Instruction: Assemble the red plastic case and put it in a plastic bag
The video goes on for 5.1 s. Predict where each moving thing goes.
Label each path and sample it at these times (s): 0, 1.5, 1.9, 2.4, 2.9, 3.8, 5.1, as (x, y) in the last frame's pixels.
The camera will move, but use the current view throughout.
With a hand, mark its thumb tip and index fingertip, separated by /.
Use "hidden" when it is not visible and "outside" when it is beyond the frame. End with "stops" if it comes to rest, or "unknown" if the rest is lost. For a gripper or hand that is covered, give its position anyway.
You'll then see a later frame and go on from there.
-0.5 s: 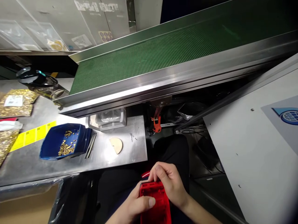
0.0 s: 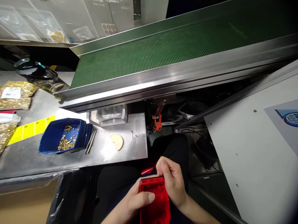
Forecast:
red plastic case with black trim: (155, 201) (155, 205) (144, 214) (138, 221) (145, 216) (148, 221) (152, 215)
metal nail clipper: (134, 134) (134, 134) (132, 136) (140, 143) (138, 198) (141, 211) (141, 196)
left hand: (156, 196)/(163, 185) (155, 199)/(164, 191) (127, 211)/(154, 180) outside/(147, 179) (137, 220)/(152, 178) outside/(157, 189) (144, 217)/(157, 184)
right hand: (160, 161)/(162, 178) (159, 165)/(158, 177) (133, 140)/(135, 135) (141, 146)/(141, 143) (151, 202)/(145, 196) (155, 212)/(150, 211) (160, 201)/(151, 193)

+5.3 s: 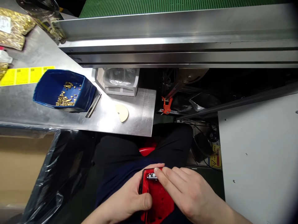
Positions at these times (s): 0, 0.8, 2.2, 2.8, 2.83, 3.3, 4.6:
red plastic case with black trim: (157, 195) (156, 198) (154, 194) (151, 187) (151, 187) (146, 185) (125, 182)
metal nail clipper: (153, 177) (162, 180) (156, 190) (154, 188) (155, 186) (149, 189) (146, 108)
left hand: (149, 200)/(162, 166) (142, 206)/(158, 170) (160, 222)/(159, 171) (158, 219)/(156, 167) (157, 218)/(156, 167) outside/(150, 165) (118, 175)/(122, 157)
right hand: (168, 184)/(156, 172) (167, 189)/(160, 177) (160, 195)/(157, 193) (157, 195)/(155, 193) (158, 193)/(156, 192) (150, 200)/(148, 197) (145, 112)/(147, 109)

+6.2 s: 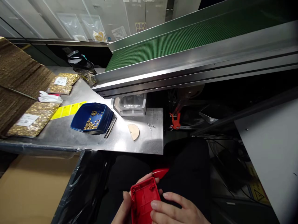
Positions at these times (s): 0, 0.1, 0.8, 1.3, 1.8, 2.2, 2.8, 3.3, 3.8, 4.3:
red plastic case with black trim: (145, 202) (145, 203) (142, 206) (141, 208) (123, 206) (136, 183) (149, 221) (133, 200) (141, 205) (141, 210)

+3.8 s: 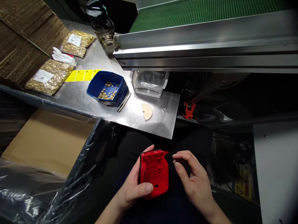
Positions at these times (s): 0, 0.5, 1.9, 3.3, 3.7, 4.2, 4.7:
red plastic case with black trim: (154, 174) (154, 177) (158, 164) (156, 155) (158, 154) (158, 168) (159, 167)
left hand: (150, 187)/(151, 149) (143, 185)/(152, 150) (162, 176)/(152, 146) (150, 153)/(154, 147) (150, 152)/(151, 143) (158, 160)/(155, 143) (144, 148)/(155, 144)
right hand: (177, 164)/(174, 159) (174, 163)/(169, 158) (174, 149)/(171, 144) (174, 159)/(159, 164) (159, 168)/(158, 168) (163, 155)/(155, 164) (168, 159)/(165, 168)

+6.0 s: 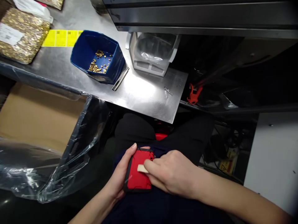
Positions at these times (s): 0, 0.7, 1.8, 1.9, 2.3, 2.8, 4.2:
red plastic case with black trim: (139, 170) (145, 175) (139, 172) (138, 172) (139, 172) (139, 170) (129, 156)
beige half-round sponge: (143, 169) (154, 179) (143, 172) (140, 172) (145, 172) (148, 172) (151, 86)
left hand: (138, 146)/(148, 149) (142, 148)/(153, 153) (137, 146)/(148, 150) (137, 146)/(148, 150) (137, 146)/(148, 151) (139, 145)/(149, 150) (123, 140)/(133, 137)
right hand: (150, 177)/(154, 176) (157, 178)/(166, 179) (152, 176)/(154, 178) (152, 176)/(153, 179) (150, 174)/(154, 176) (149, 173)/(155, 176) (198, 97)/(190, 92)

